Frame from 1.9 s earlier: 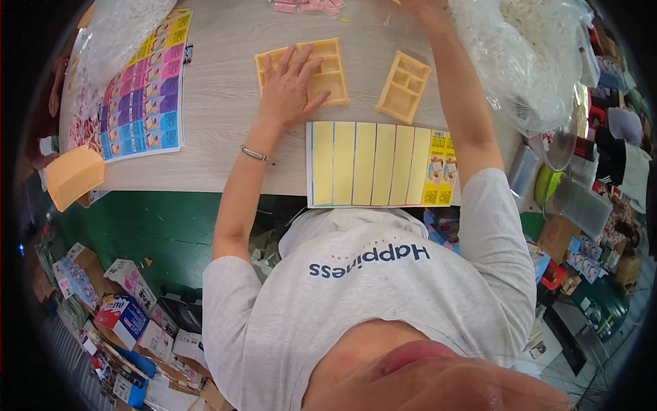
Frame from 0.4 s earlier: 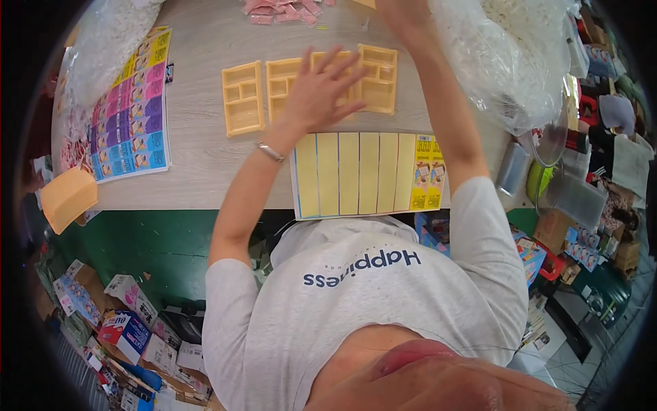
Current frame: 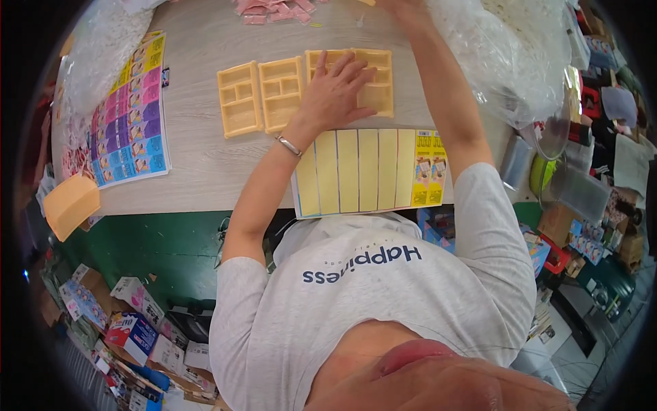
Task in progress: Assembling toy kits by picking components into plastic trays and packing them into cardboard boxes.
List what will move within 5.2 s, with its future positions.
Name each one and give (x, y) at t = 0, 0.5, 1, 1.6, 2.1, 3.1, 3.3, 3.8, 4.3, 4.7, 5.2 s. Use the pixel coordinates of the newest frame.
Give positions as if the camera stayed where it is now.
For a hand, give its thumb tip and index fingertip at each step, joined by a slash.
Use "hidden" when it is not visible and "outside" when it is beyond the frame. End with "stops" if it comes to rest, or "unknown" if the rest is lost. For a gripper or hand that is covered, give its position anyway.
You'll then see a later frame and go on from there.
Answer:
left hand: (371, 105)/(370, 73) (366, 109)/(365, 77) (407, 117)/(412, 78) (423, 102)/(414, 63) (398, 110)/(403, 73) (414, 136)/(415, 95) (410, 125)/(406, 89) (406, 111)/(406, 92) (423, 134)/(416, 89) (425, 134)/(411, 84) (424, 134)/(427, 90)
right hand: outside (418, 124)/(417, 120) outside (536, 10)/(531, 3) (403, 95)/(406, 89) (438, 101)/(437, 89) (439, 102)/(436, 91) (416, 98)/(419, 91) (522, 19)/(517, 19) outside outside

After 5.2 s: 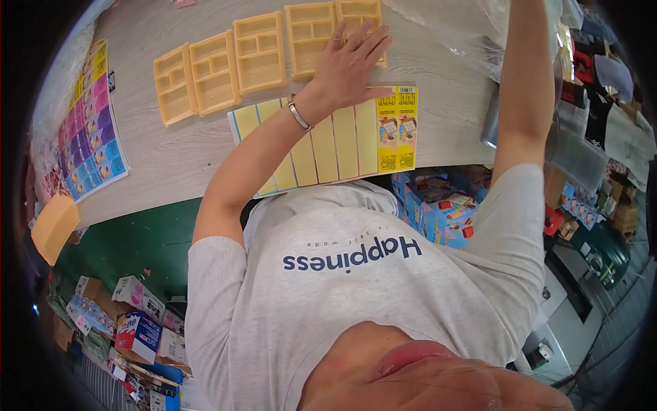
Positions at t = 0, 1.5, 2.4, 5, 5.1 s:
yellow plastic compartment tray: (260, 52) (260, 52) (260, 52) (277, 53) (277, 53)
handful of small white pieces: hidden (310, 66) (317, 74) (290, 77) (290, 77)
handful of small white pieces: hidden hidden hidden outside (306, 37)
left hand: (388, 90)/(388, 41) (316, 76)/(308, 38) (333, 102)/(316, 59) (291, 87)/(267, 29) (293, 84)/(267, 30)

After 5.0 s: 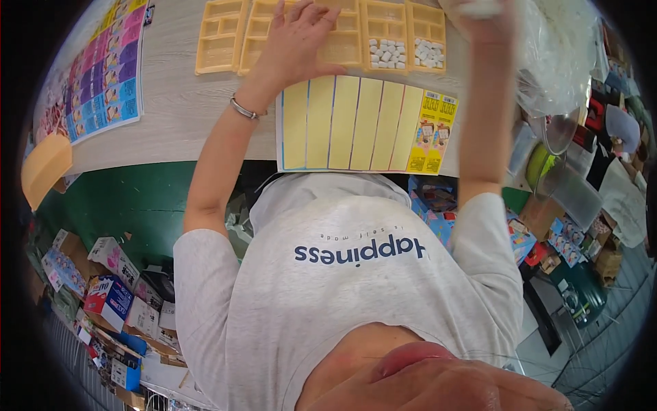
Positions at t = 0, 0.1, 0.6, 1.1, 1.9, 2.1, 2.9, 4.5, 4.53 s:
handful of small white pieces: (479, 9) (376, 25) (344, 49) (342, 46) (341, 46) (341, 49) stops
left hand: (343, 68)/(336, 6) (346, 66)/(336, 7) (350, 68)/(337, 7) (328, 59)/(330, 47) (347, 94)/(332, 59) (347, 91)/(331, 62) (352, 99)/(339, 51) (355, 95)/(337, 44) (354, 97)/(336, 45)
right hand: outside outside (374, 8)/(359, 14) (361, 42)/(360, 37) (367, 45)/(361, 48) (353, 57)/(355, 51) (350, 65)/(352, 56) (478, 6)/outside outside

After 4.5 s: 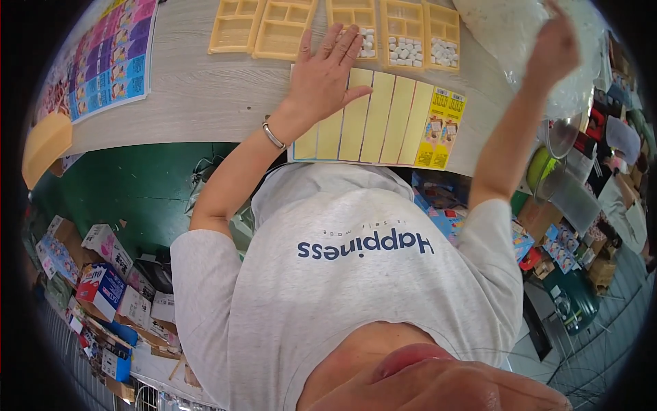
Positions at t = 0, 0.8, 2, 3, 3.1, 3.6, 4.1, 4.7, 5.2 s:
yellow plastic compartment tray: (284, 26) (301, 27) (306, 15) stops
left hand: (368, 89)/(354, 38) (297, 62)/(286, 2) (308, 50)/(300, 13) (301, 42)/(296, 25) (307, 51)/(303, 24) (320, 61)/(309, 25) (324, 53)/(306, 17) (322, 59)/(306, 24) (325, 61)/(309, 22)
right hand: (539, 6)/(529, 0) (547, 2)/(559, 9) outside (325, 34)/(327, 30) (326, 37)/(328, 33) (330, 29)/(324, 16) (329, 37)/(326, 28) (326, 33)/(326, 26) (325, 35)/(324, 32)

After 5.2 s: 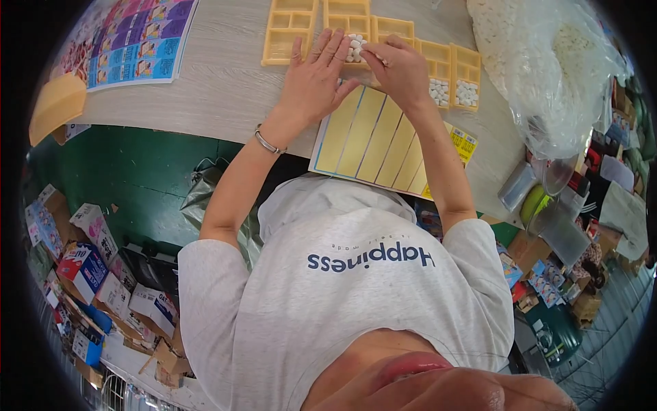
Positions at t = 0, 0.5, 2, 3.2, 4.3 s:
yellow plastic compartment tray: (289, 32) (289, 32) (297, 45) (296, 45) (298, 50)
handful of small white pieces: hidden hidden (546, 48) (308, 58) (302, 63)
left hand: (356, 81)/(349, 40) (367, 86)/(361, 39) (309, 75)/(292, 26) (308, 73)/(303, 51) (299, 85)/(272, 51)
right hand: (363, 57)/(362, 53) (395, 45)/(390, 37) (567, 25)/(560, 25) (341, 26)/(334, 39) (317, 67)/(317, 53)

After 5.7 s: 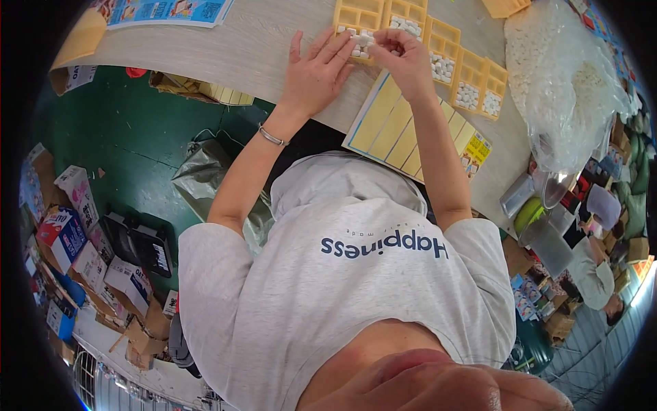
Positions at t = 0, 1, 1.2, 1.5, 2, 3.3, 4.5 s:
yellow plastic compartment tray: (469, 80) (469, 80) (469, 80) (469, 80) (469, 80) (468, 74) (449, 72)
yellow plastic compartment tray: (494, 89) (494, 89) (494, 89) (494, 89) (494, 89) (494, 91) (473, 88)
handful of small white pieces: (492, 103) (492, 103) (492, 103) (492, 103) (492, 103) (493, 105) (466, 97)
handful of small white pieces: (441, 68) (441, 68) (441, 68) (441, 68) (441, 68) (439, 68) (422, 62)
left hand: (347, 68)/(353, 45) (357, 66)/(357, 35) (356, 67)/(355, 33) (376, 76)/(368, 29) (377, 79)/(365, 30) (428, 63)/(423, 18) (411, 74)/(438, 46)
right hand: (371, 47)/(374, 37) (363, 53)/(365, 47) (387, 52)/(385, 46) (605, 101)/(600, 89) (565, 76)/(576, 75) (458, 63)/(463, 54) (535, 198)/(534, 204)

